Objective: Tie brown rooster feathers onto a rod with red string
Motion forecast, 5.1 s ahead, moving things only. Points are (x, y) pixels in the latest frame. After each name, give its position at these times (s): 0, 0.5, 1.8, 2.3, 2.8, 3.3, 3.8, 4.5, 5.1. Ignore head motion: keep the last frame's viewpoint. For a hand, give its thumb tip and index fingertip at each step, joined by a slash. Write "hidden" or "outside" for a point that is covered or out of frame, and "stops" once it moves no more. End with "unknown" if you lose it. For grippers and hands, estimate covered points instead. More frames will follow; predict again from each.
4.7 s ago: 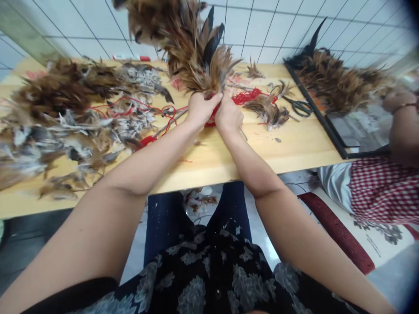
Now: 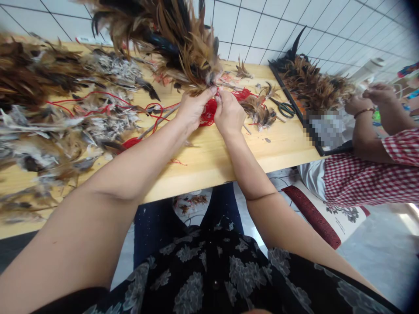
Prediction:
brown feather duster on a rod: (169, 37) (192, 35) (203, 31) (171, 54) (184, 71) (182, 143) outside (332, 28) (313, 37)
long red binding string: (155, 112) (154, 109) hidden (156, 109) (184, 47) (158, 36) (153, 129) (152, 126) (116, 118)
bundle of red strings: (209, 112) (209, 112) (209, 112) (209, 112) (209, 112) (209, 112) (209, 112) (209, 112) (224, 106)
left hand: (221, 83)/(209, 94) (226, 91)/(215, 91) unknown
right hand: (219, 99)/(217, 94) (219, 92)/(218, 102) (225, 91)/(221, 97) (226, 100)/(225, 100) (246, 95)/(241, 97) (282, 114)/(279, 123) (319, 48)/(298, 82) (276, 96)/(271, 98) (276, 76)/(271, 91)

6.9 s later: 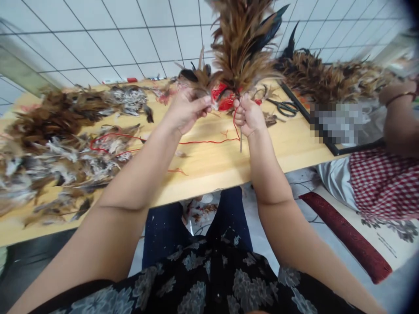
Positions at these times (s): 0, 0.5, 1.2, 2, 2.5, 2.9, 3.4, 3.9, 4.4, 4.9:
brown feather duster on a rod: (244, 39) (211, 41) (194, 43) (174, 25) (175, 22) (176, 24) (219, 13) (218, 22) (183, 34) (150, 82)
long red binding string: (213, 141) (206, 141) (207, 142) (209, 141) (208, 141) (208, 142) (211, 141) (197, 143) (197, 142) (188, 140)
small tuft of brown feathers: (198, 78) (208, 92) hidden hidden hidden hidden hidden hidden hidden hidden
left hand: (216, 97)/(207, 101) (224, 105)/(214, 108) (214, 102)/(205, 102) unknown
right hand: (241, 92)/(238, 104) (219, 100)/(222, 112) (210, 95)/(209, 116) (206, 97)/(207, 117) (205, 95)/(206, 115) (206, 94)/(208, 114) (227, 82)/(224, 106) (221, 90)/(222, 108) (227, 107)/(225, 109) (220, 111)/(222, 111)

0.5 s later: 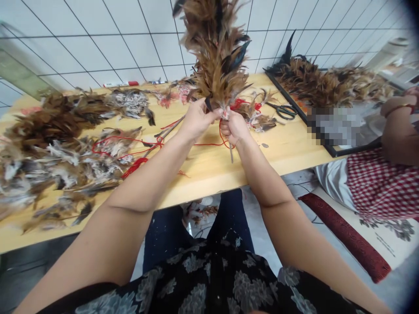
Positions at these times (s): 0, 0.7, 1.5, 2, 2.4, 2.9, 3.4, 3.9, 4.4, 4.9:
brown feather duster on a rod: (215, 48) (197, 49) (180, 33) (180, 30) (181, 33) (223, 23) (222, 31) (187, 41) (154, 87) (155, 94)
long red binding string: (208, 144) (209, 144) (211, 144) (210, 144) (211, 145) (213, 144) (200, 146) (200, 144) (191, 143) (174, 126)
left hand: (227, 109)/(216, 112) (216, 106)/(208, 106) unknown
right hand: (220, 104)/(224, 115) (213, 100)/(211, 119) (209, 101)/(209, 121) (208, 99)/(209, 119) (209, 98)/(210, 118) (229, 87)/(226, 110) (223, 94)/(224, 111) (229, 111)/(226, 112) (222, 114)/(223, 115) (221, 115)/(222, 117)

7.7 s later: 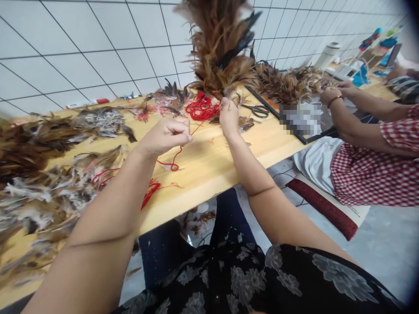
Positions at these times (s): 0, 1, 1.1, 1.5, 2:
brown feather duster on a rod: hidden (175, 66) (175, 64) (171, 67) (126, 81)
long red binding string: (190, 137) (194, 151) (198, 148) (191, 148) (192, 149)
left hand: (195, 140)/(182, 147) (198, 126)/(196, 124) (196, 124)/(194, 124) (194, 119)/(192, 124) (192, 108)/(190, 116)

